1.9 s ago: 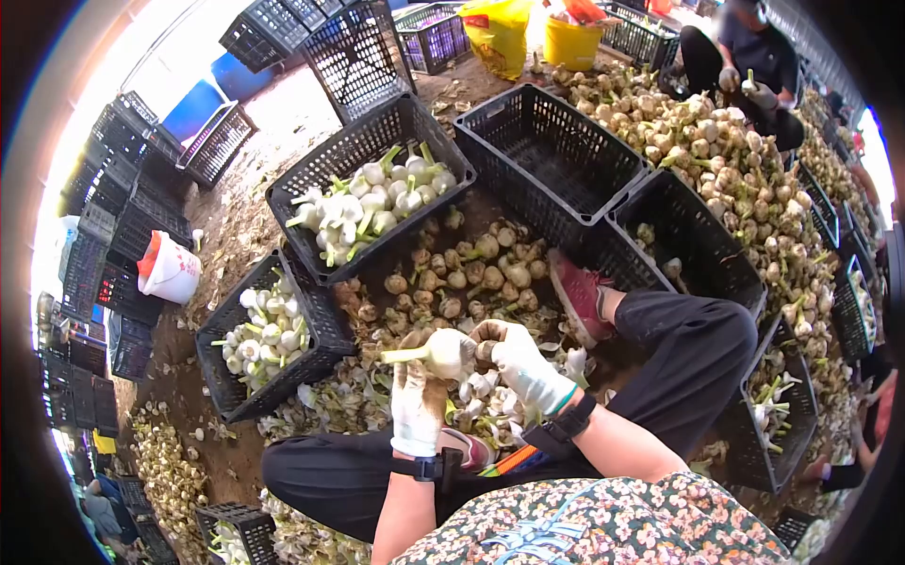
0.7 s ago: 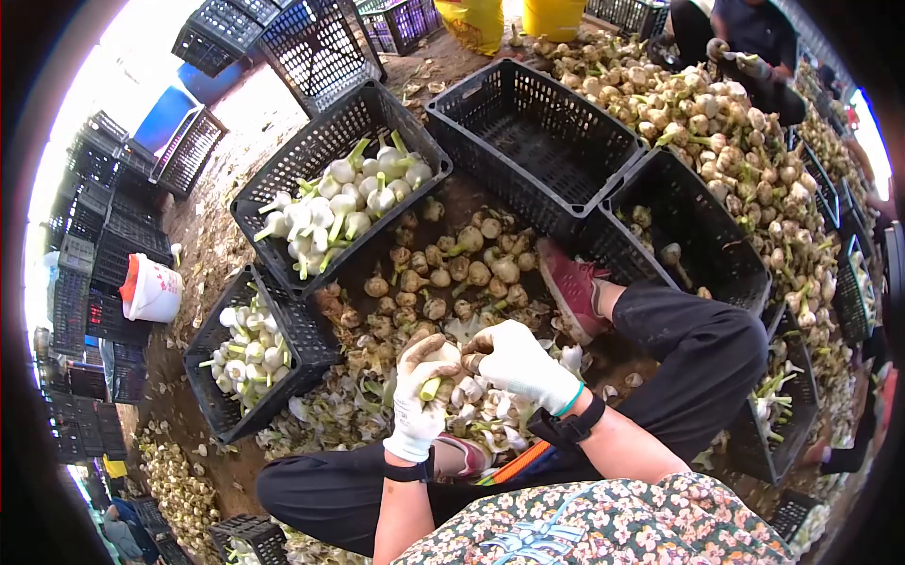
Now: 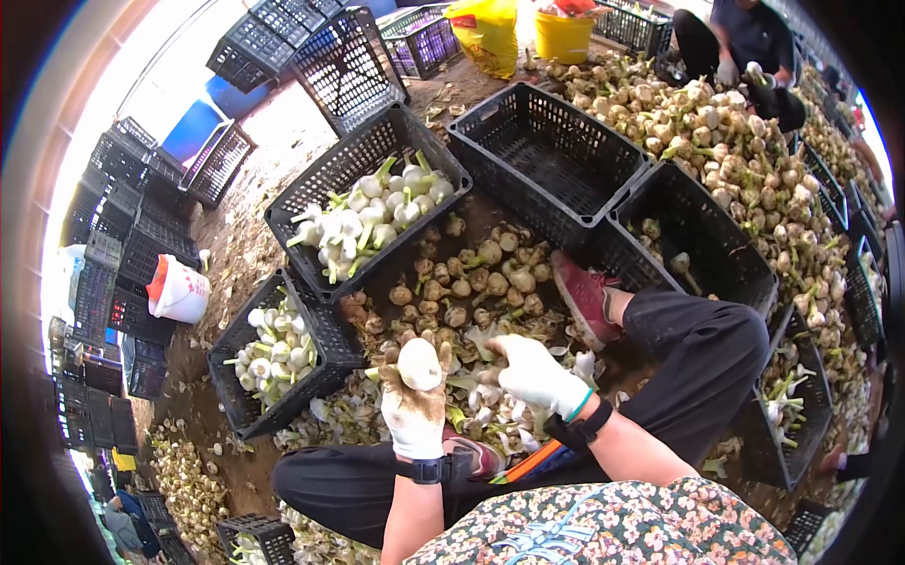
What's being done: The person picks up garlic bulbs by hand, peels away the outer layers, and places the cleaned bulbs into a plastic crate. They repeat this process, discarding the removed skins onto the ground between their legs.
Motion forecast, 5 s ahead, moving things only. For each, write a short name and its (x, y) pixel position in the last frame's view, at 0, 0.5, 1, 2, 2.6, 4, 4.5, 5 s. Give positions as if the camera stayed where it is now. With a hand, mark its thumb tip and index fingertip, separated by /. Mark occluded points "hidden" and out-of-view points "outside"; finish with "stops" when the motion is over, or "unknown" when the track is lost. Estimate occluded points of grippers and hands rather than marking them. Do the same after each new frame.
garlic bulb: (419, 363) (414, 338) hidden hidden hidden hidden hidden hidden
garlic bulb: hidden hidden (502, 285) (434, 401) (435, 393) (436, 399) (450, 379) (458, 361)
left hand: (378, 370)/(391, 349) (376, 334)/(400, 326) (428, 307)/(434, 307) (465, 404)/(418, 379) (430, 399)/(425, 369) (452, 406)/(411, 371) (432, 393)/(429, 368) (430, 378)/(433, 357)
right hand: (485, 372)/(487, 345) (490, 382)/(489, 373) (497, 286)/(496, 270) (453, 394)/(438, 369) (464, 386)/(456, 377) (469, 398)/(469, 383) (500, 356)/(503, 345) (490, 344)/(490, 336)

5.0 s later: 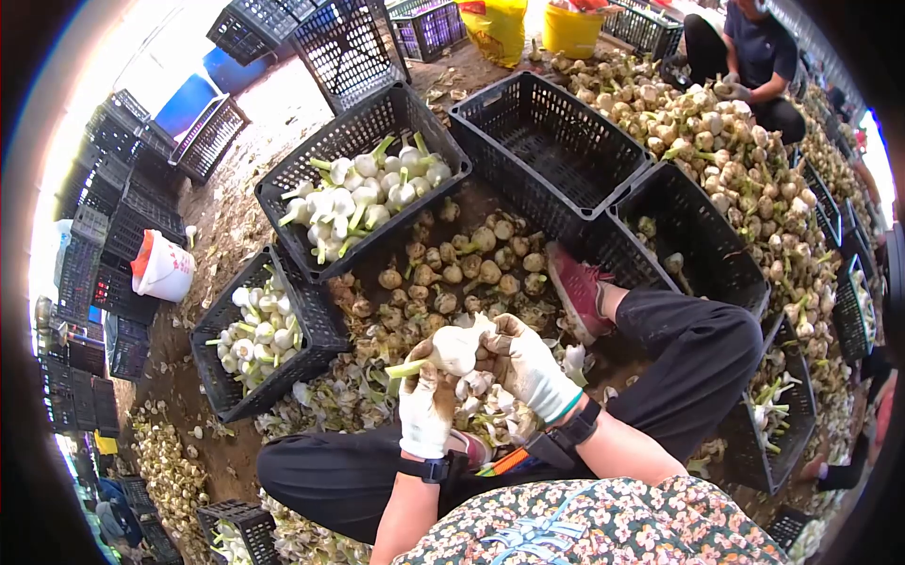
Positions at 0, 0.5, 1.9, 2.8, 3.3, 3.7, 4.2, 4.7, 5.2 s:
garlic bulb: (454, 349) (421, 333) hidden hidden hidden hidden hidden hidden hidden
garlic bulb: hidden hidden (424, 358) (410, 376) (419, 391) (432, 396) (410, 382) (415, 382) (420, 377)
left hand: (424, 365)/(427, 343) (390, 330)/(411, 326) (446, 376)/(413, 342) (433, 388)/(402, 352) (442, 406)/(413, 356) (457, 404)/(422, 358) (427, 394)/(394, 361) (435, 393)/(403, 363) (399, 386)/(395, 372)
right hand: (487, 333)/(487, 324) (524, 341)/(527, 335) (452, 353)/(436, 332) (459, 368)/(438, 357) (449, 389)/(435, 367) (459, 386)/(447, 376) (448, 373)/(437, 350) (444, 376)/(440, 363) (469, 341)/(471, 332)

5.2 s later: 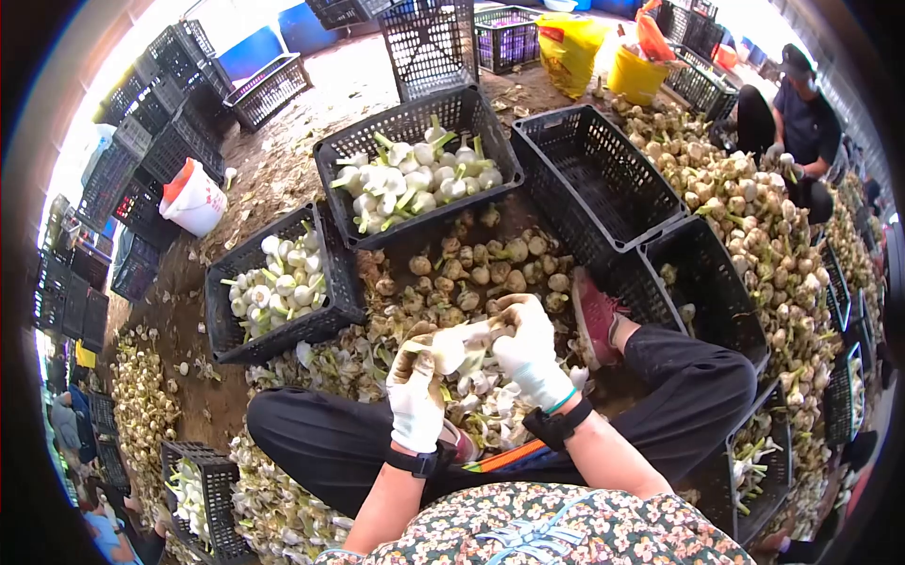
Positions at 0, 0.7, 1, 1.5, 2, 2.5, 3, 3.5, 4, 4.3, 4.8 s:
garlic bulb: hidden hidden (484, 314) (457, 347) (451, 346) (459, 342) (448, 370) (454, 381) (439, 352) (399, 328) hidden
left hand: (426, 354)/(424, 341) (329, 292)/(344, 285) (483, 333)/(471, 301) (481, 361)/(453, 326) (459, 361)/(438, 335) (468, 355)/(449, 320) (468, 393)/(439, 327) (470, 393)/(455, 334) (420, 350)/(422, 336) (364, 320)/(379, 311) (393, 318)/(398, 313)
right hand: (498, 330)/(502, 322) (558, 300)/(559, 295) (504, 304)/(496, 296) (472, 334)/(469, 325) (489, 347)/(480, 331) (495, 349)/(483, 331) (503, 350)/(510, 326) (476, 369)/(477, 358) (507, 332)/(514, 320) (526, 372)/(529, 366) (499, 306)/(498, 289)

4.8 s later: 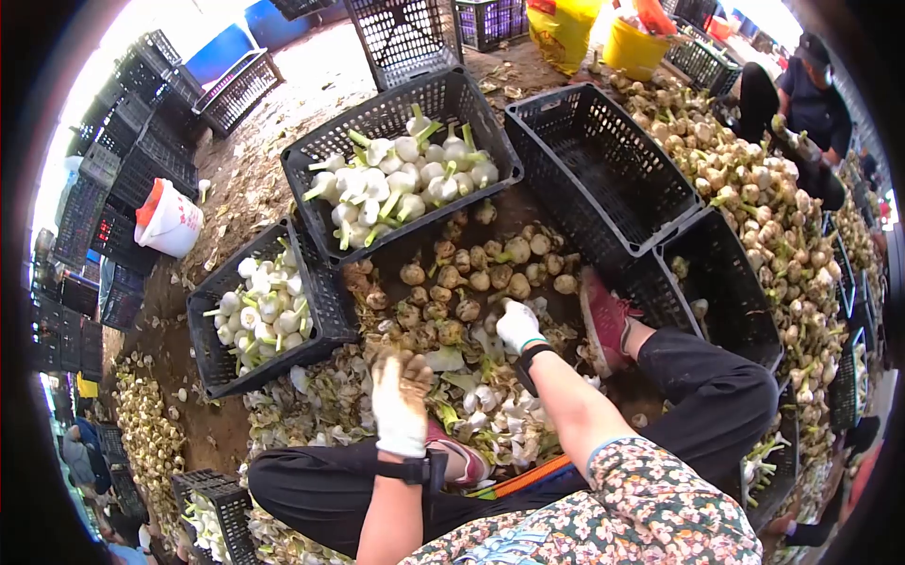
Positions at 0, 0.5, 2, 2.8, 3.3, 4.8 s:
garlic bulb: hidden (449, 352) (440, 421) (431, 421) (416, 397) (432, 404)
left hand: (387, 358)/(392, 351) (429, 351)/(440, 346) (447, 438)/(423, 393) (442, 421)/(416, 394) (406, 403)/(399, 373) (418, 417)/(410, 388)
right hand: (502, 319)/(500, 298) (472, 346)/(448, 333) (509, 387)/(498, 362) (462, 433)/(468, 417) (469, 408)/(472, 390) (461, 407)/(469, 391)

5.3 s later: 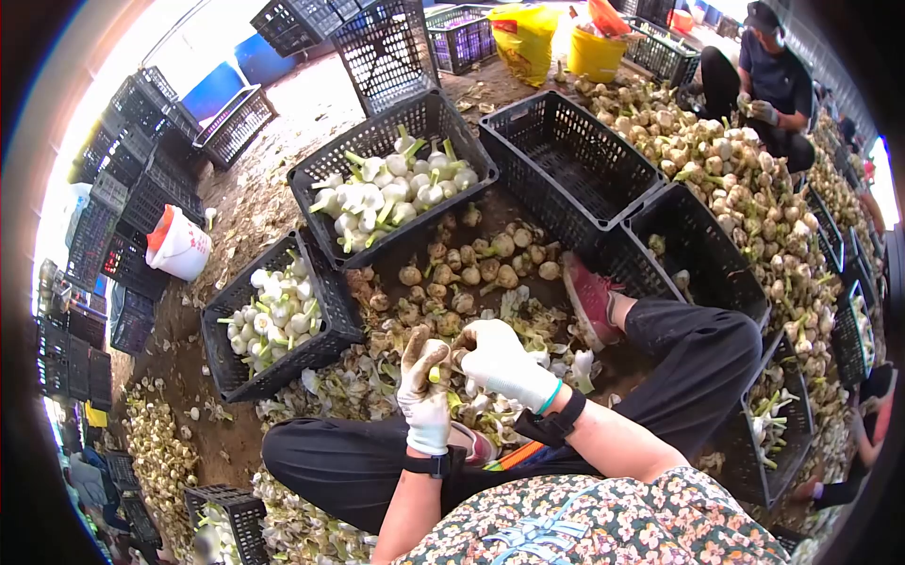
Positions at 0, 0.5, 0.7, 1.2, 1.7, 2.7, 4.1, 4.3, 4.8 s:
garlic bulb: (437, 362) (411, 361) (423, 359) (431, 345) (424, 346) hidden hidden hidden hidden
garlic bulb: hidden hidden hidden hidden hidden hidden (443, 347) (447, 349) (434, 364)
left hand: (449, 364)/(443, 348) (381, 365)/(384, 335) (390, 359)/(400, 334) (432, 355)/(424, 334) (405, 356)/(406, 326) (322, 314)/(331, 299) (428, 353)/(422, 326) (421, 354)/(439, 337) (444, 375)/(422, 331)
right hand: (458, 354)/(460, 351) (476, 347)/(478, 337) (449, 348)/(451, 347) (453, 345)/(456, 343) (461, 340)/(464, 333) (507, 325)/(504, 315) (484, 342)/(459, 331) (470, 351)/(458, 336) (487, 328)/(479, 323)

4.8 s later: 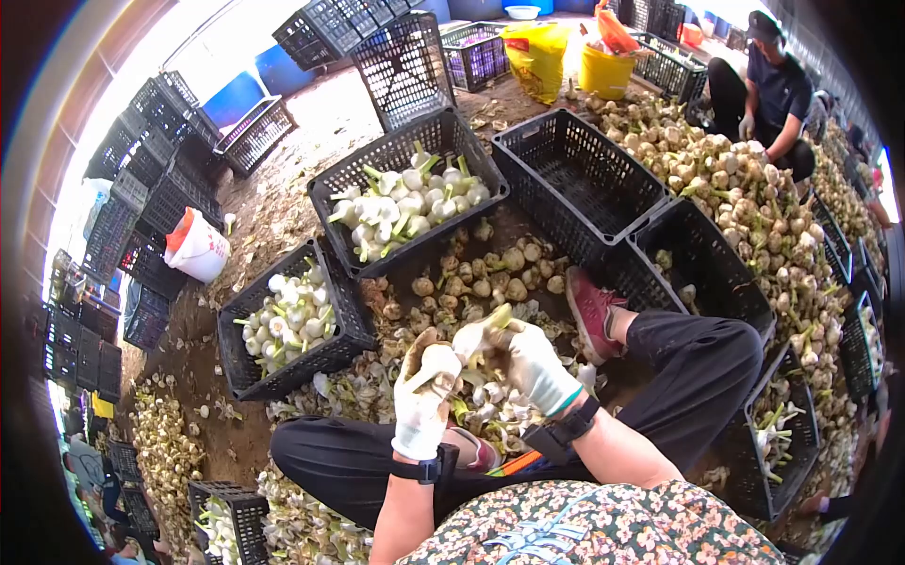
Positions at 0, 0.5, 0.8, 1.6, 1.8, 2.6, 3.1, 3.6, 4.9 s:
garlic bulb: hidden hidden hidden hidden hidden (445, 352) (439, 350) (438, 355) (452, 385)
left hand: (448, 374)/(430, 334) (470, 395)/(447, 341) (454, 375)/(428, 340) (268, 344)/(286, 328) (329, 354)/(335, 347) (409, 341)/(395, 329) (465, 368)/(421, 331) (442, 372)/(418, 334) (465, 412)/(452, 354)
right hand: (491, 333)/(484, 329) (473, 366)/(470, 360) (467, 360)/(461, 339) (474, 343)/(474, 333) (470, 372)/(466, 357) (458, 347)/(455, 342) (443, 339)/(438, 330) (470, 364)/(453, 343) (523, 311)/(522, 301)

